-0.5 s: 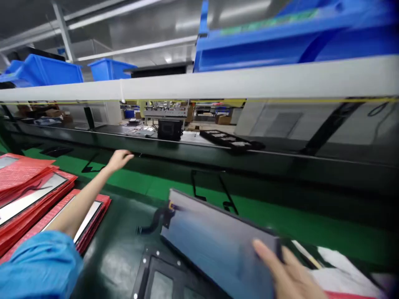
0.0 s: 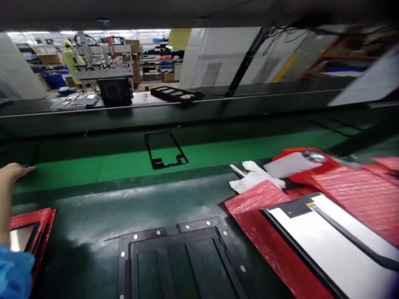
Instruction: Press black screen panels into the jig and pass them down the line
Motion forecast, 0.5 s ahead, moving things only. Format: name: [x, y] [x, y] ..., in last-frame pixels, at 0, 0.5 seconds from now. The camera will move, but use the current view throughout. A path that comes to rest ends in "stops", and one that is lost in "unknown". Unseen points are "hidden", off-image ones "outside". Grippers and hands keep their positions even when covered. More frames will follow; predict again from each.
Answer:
black screen panel with ribbon cable: [247, 233] [312, 264]
thin black plastic frame: [17, 156] [87, 182]

